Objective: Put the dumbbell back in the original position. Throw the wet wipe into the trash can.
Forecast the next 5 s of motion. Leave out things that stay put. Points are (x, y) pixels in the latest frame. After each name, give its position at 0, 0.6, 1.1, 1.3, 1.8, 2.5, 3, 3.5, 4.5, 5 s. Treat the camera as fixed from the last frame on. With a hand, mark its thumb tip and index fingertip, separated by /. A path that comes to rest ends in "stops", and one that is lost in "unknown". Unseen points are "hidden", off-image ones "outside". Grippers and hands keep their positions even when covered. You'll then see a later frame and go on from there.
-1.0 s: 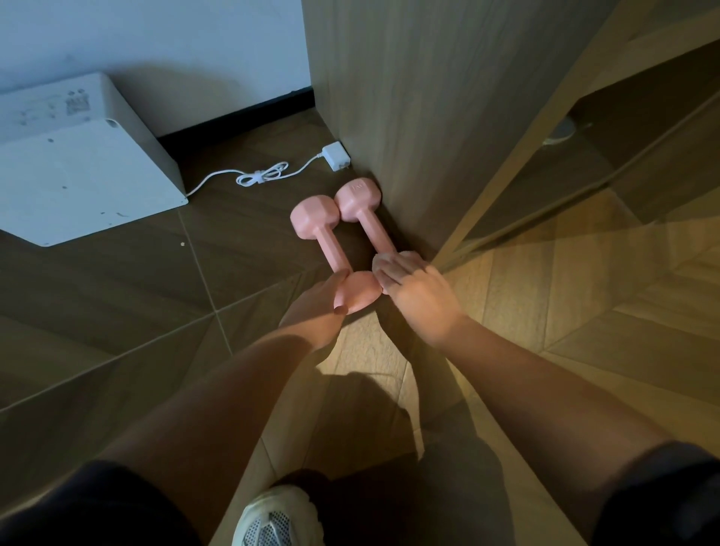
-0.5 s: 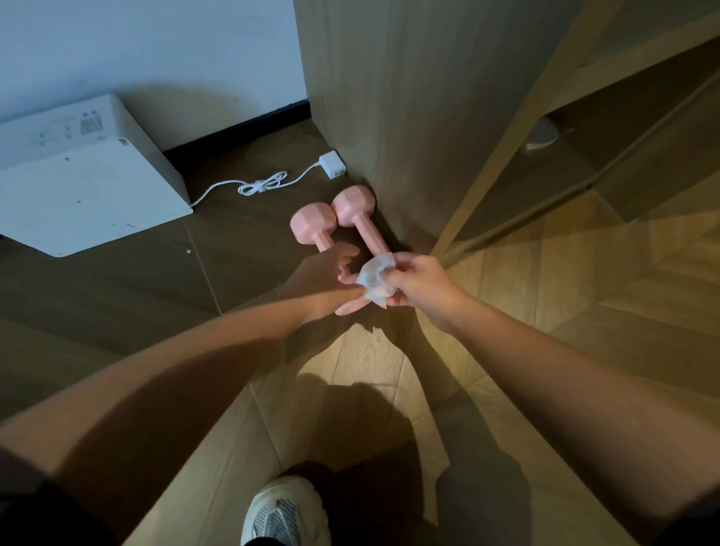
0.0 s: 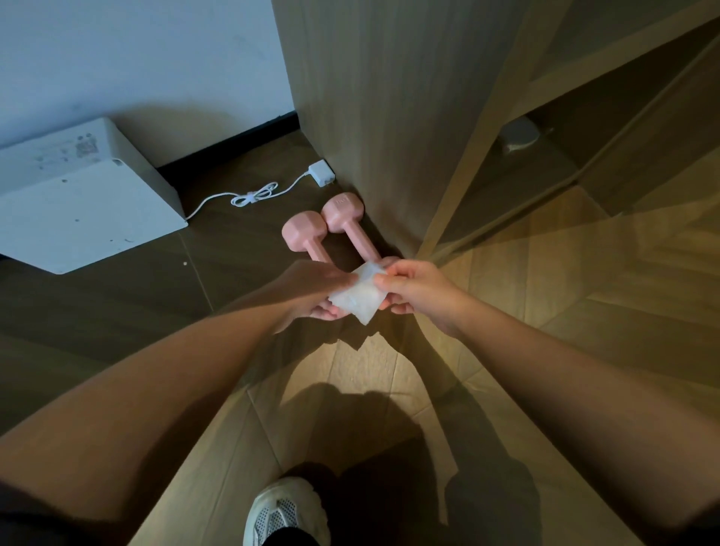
white wet wipe: (360, 294) (350, 292) (344, 301) (358, 348) outside hidden hidden hidden hidden hidden
left hand: (352, 281)/(350, 288) (341, 280)/(339, 280) (322, 281)/(321, 282) (329, 317)/(330, 326) (402, 544)/outside unknown
right hand: (373, 279)/(371, 281) (363, 281)/(367, 275) (367, 286)/(368, 284) (386, 329)/(384, 325) outside/(549, 509) unknown

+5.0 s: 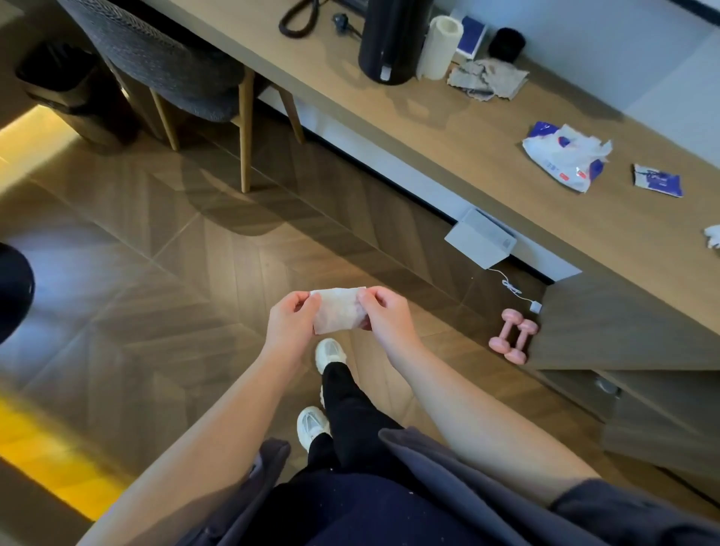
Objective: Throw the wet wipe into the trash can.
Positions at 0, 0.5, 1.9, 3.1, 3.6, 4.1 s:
white wet wipe: (339, 310) (294, 228) (142, 98) outside outside outside
left hand: (314, 297)/(323, 301) (269, 220)/(278, 222) (115, 89)/(125, 91) outside outside outside
right hand: (362, 293)/(357, 307) (315, 209)/(311, 221) (163, 81)/(157, 89) outside outside outside

